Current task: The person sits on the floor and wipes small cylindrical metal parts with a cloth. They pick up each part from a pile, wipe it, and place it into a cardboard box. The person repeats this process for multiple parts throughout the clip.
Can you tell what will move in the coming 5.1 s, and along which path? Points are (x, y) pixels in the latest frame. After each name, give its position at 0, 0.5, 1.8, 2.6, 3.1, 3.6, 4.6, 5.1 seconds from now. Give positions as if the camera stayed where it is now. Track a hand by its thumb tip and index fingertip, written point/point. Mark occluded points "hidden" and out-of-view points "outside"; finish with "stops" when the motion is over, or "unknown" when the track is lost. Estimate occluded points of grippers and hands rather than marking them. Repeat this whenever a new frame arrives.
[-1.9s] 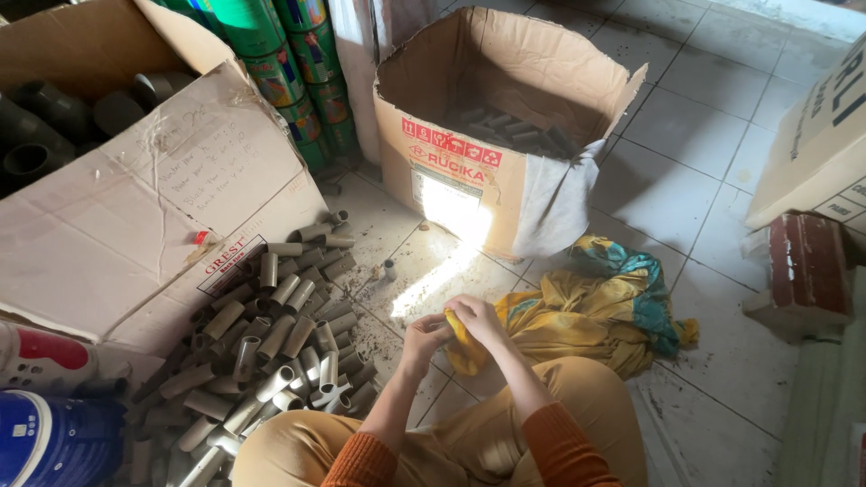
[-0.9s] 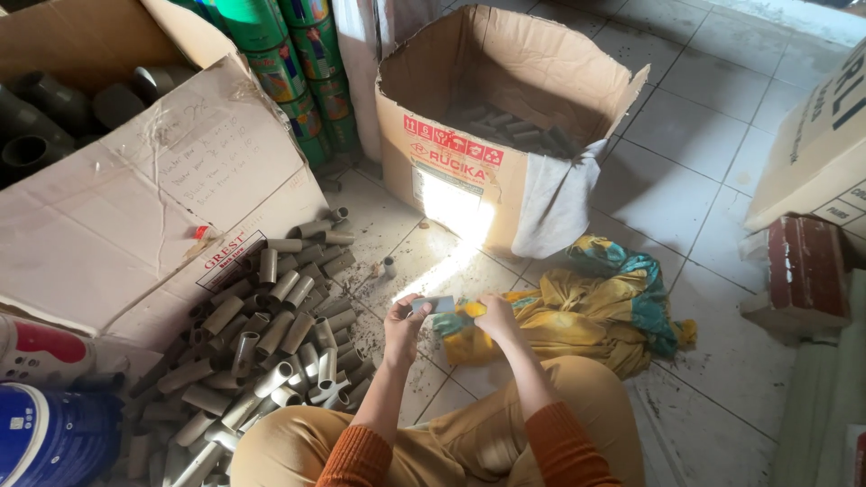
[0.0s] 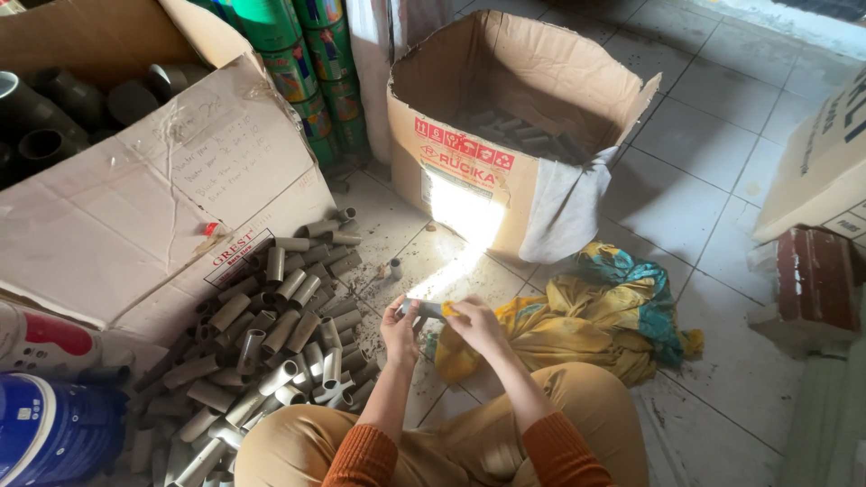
short grey pipe fitting: (426, 310) (406, 305) (416, 310) (406, 310) (409, 315) (432, 301) (422, 309) (421, 307)
yellow and teal cloth: (585, 318) (586, 316) (582, 320) (574, 323) (580, 329) (598, 321) (603, 316) (595, 320)
left hand: (416, 298)/(404, 294) (397, 297)/(384, 297) (409, 300)/(396, 299) (413, 299)/(404, 300) (418, 304)/(411, 308) (434, 303)/(421, 290) (433, 303)/(424, 298) (430, 303)/(414, 305)
right hand: (445, 319)/(446, 310) (498, 299)/(497, 291) (502, 295)/(504, 286) (457, 318)/(463, 317) (452, 356)/(451, 355) (452, 325)/(441, 306) (449, 322)/(452, 293) (449, 345)/(433, 329)

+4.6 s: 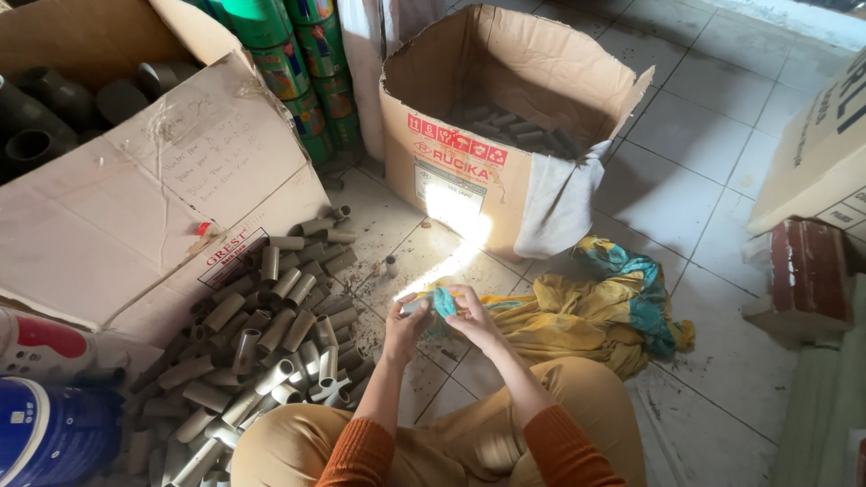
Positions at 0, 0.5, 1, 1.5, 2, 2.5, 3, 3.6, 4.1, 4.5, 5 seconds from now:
short grey pipe fitting: (417, 306) (416, 304) (417, 296) (432, 294) (431, 292) hidden hidden (438, 301) (412, 276) (405, 292) (395, 284)
light grey rag: (558, 202) (558, 202) (558, 202) (563, 230) (551, 307) (451, 315) (484, 331) (473, 281) (449, 302) (444, 325) (444, 292)
left hand: (428, 300)/(418, 295) (425, 300)/(409, 302) (421, 291)/(405, 293) (429, 292)/(422, 297) (425, 293)/(419, 299) (438, 301)/(442, 307) (457, 313)/(461, 288) (472, 309)/(460, 288) (416, 284)/(415, 278) (418, 301)/(414, 304) (378, 283)/(385, 291)
right hand: (443, 319)/(446, 289) (444, 342)/(428, 325) (586, 235)/(596, 239) (553, 248)/(559, 251) (497, 267)/(501, 264) (456, 298)/(461, 286) (480, 278)/(472, 281) (454, 278)/(457, 256) (422, 317)/(427, 303) (421, 275)/(439, 266) (433, 313)/(429, 286)

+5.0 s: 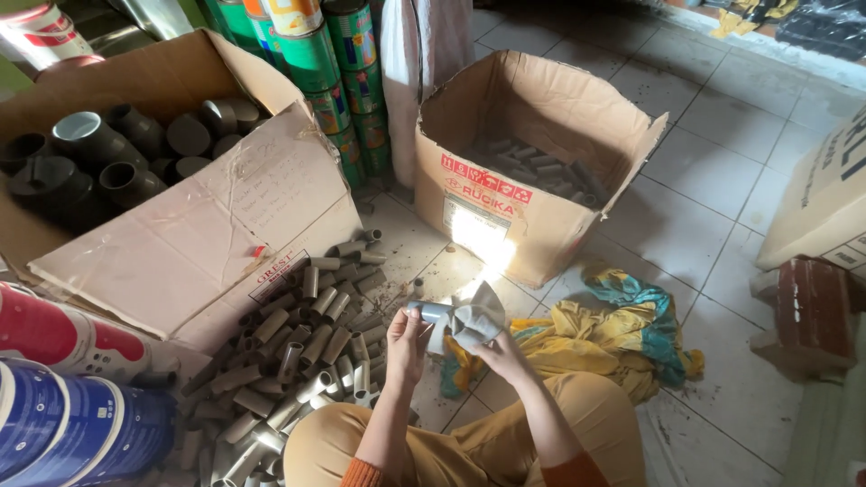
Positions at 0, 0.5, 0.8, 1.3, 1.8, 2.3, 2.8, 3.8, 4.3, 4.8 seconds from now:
short grey pipe fitting: (430, 313) (422, 313) (432, 307) (424, 309) (502, 247) (617, 148) hidden hidden hidden hidden
short grey pipe fitting: (311, 281) (311, 281) (311, 281) (311, 281) (311, 281) (311, 281) (311, 281) (308, 265) (436, 314) (464, 323)
yellow and teal cloth: (595, 338) (595, 338) (595, 338) (595, 338) (595, 338) (595, 338) (595, 338) (567, 331) (586, 335) (592, 336)
light grey rag: (474, 322) (449, 346) (455, 352) (472, 317) (494, 310) (572, 176) (559, 210) stops
left hand: (415, 311)/(421, 318) (425, 307)/(425, 309) (429, 314)/(419, 291) (402, 302)/(406, 320) (412, 305)/(419, 308) (404, 305)/(406, 306) (365, 293)/(367, 293) (318, 273)/(296, 269) (439, 315)/(434, 322) (463, 323)/(459, 323)
right hand: (464, 341)/(460, 316) (432, 345)/(438, 335) (443, 301)/(458, 302) (458, 317)/(468, 296) (513, 257)/(532, 259) (608, 158)/(599, 154) (562, 175)/(589, 180) (454, 344)/(467, 346) (491, 313)/(491, 318) (506, 313)/(506, 313)

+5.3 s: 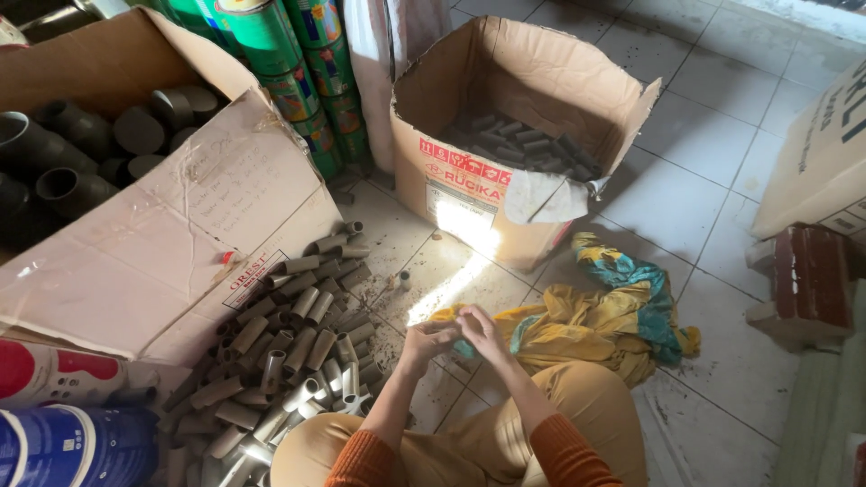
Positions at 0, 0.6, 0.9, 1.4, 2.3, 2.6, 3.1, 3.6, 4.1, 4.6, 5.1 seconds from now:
short grey pipe fitting: (441, 326) (424, 324) (440, 327) (446, 328) (452, 326) (441, 315) (462, 326) (464, 325) (459, 329) (443, 326) (457, 332)
left hand: (461, 332)/(453, 323) (451, 330)/(436, 317) (464, 338)/(449, 322) (468, 338)/(456, 321) (472, 344)/(446, 309) (452, 316)/(446, 314) (472, 333)/(468, 320) (471, 339)/(463, 327) (468, 344)/(460, 322) (467, 337)/(450, 318) (469, 348)/(461, 327)
right hand: (453, 320)/(456, 315) (453, 327)/(445, 313) (463, 310)/(459, 315) (463, 307)/(462, 312) (471, 306)/(466, 315) (475, 305)/(471, 305) (487, 294)/(476, 293) (489, 297)/(490, 299) (471, 303)/(473, 304) (457, 316)/(465, 314) (473, 309)/(479, 306)

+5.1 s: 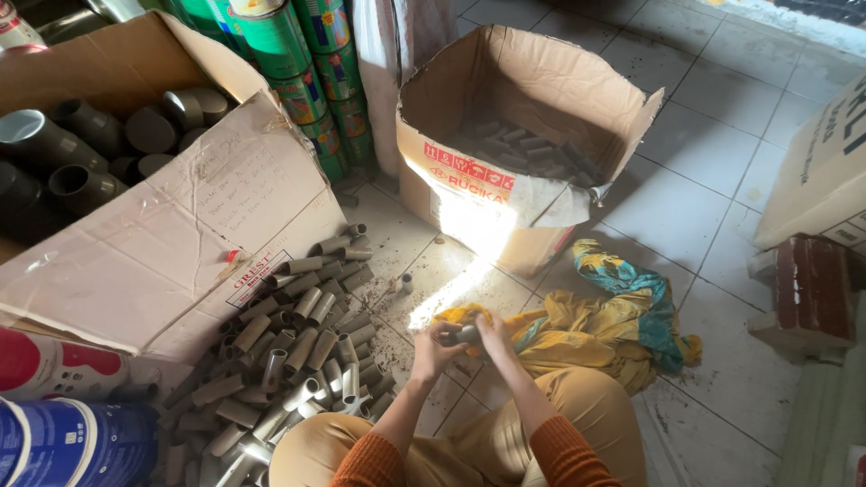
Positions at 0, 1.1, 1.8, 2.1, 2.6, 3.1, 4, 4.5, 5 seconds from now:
short grey pipe fitting: (460, 334) (449, 315) (439, 316) (440, 319) (427, 324) (423, 326) (436, 321) (432, 317) (430, 315)
left hand: (472, 351)/(465, 329) (443, 317)/(431, 310) (436, 318)/(422, 311) (439, 320)/(424, 311) (441, 323)/(425, 313) (442, 318)/(433, 317) (440, 316)/(434, 305) stops
right hand: (476, 313)/(483, 310) (465, 323)/(478, 306) (477, 337)/(480, 329) (487, 313)/(488, 315) (490, 308)/(491, 311) (490, 300)/(489, 298) (447, 368)/(441, 361) (441, 364)/(431, 354) (439, 360)/(445, 360)

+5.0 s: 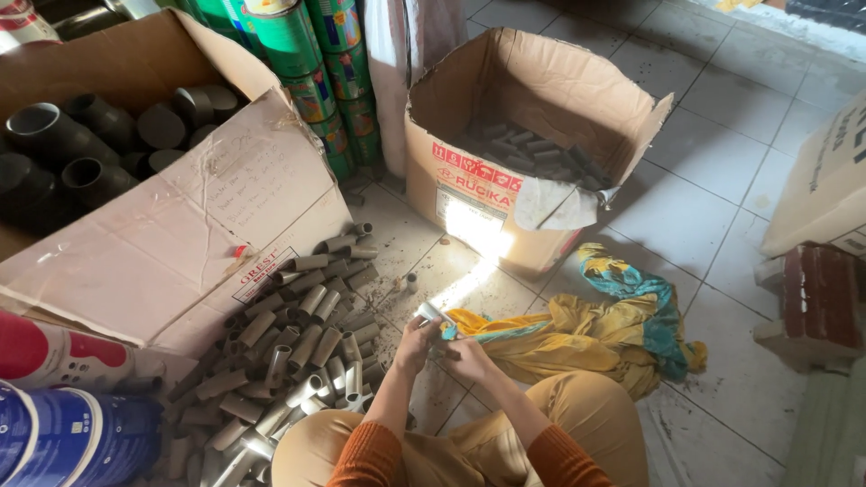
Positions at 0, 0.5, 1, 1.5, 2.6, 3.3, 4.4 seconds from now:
short grey pipe fitting: (433, 315) (423, 314) (430, 319) (424, 325) (416, 313) (402, 303) (445, 305)
light grey rag: (556, 206) (556, 206) (556, 206) (556, 206) (556, 206) (556, 206) (552, 246)
left hand: (444, 315)/(436, 310) (438, 312)/(423, 312) (437, 315)/(431, 312) (440, 317)/(432, 307) (427, 307)/(416, 310) (418, 306)/(400, 294) (436, 300)/(435, 302)
right hand: (440, 360)/(446, 361) (441, 344)/(435, 336) (457, 340)/(453, 329) (432, 371)/(434, 364) (443, 353)/(443, 325) (574, 219)/(579, 220) (523, 286)/(534, 262)

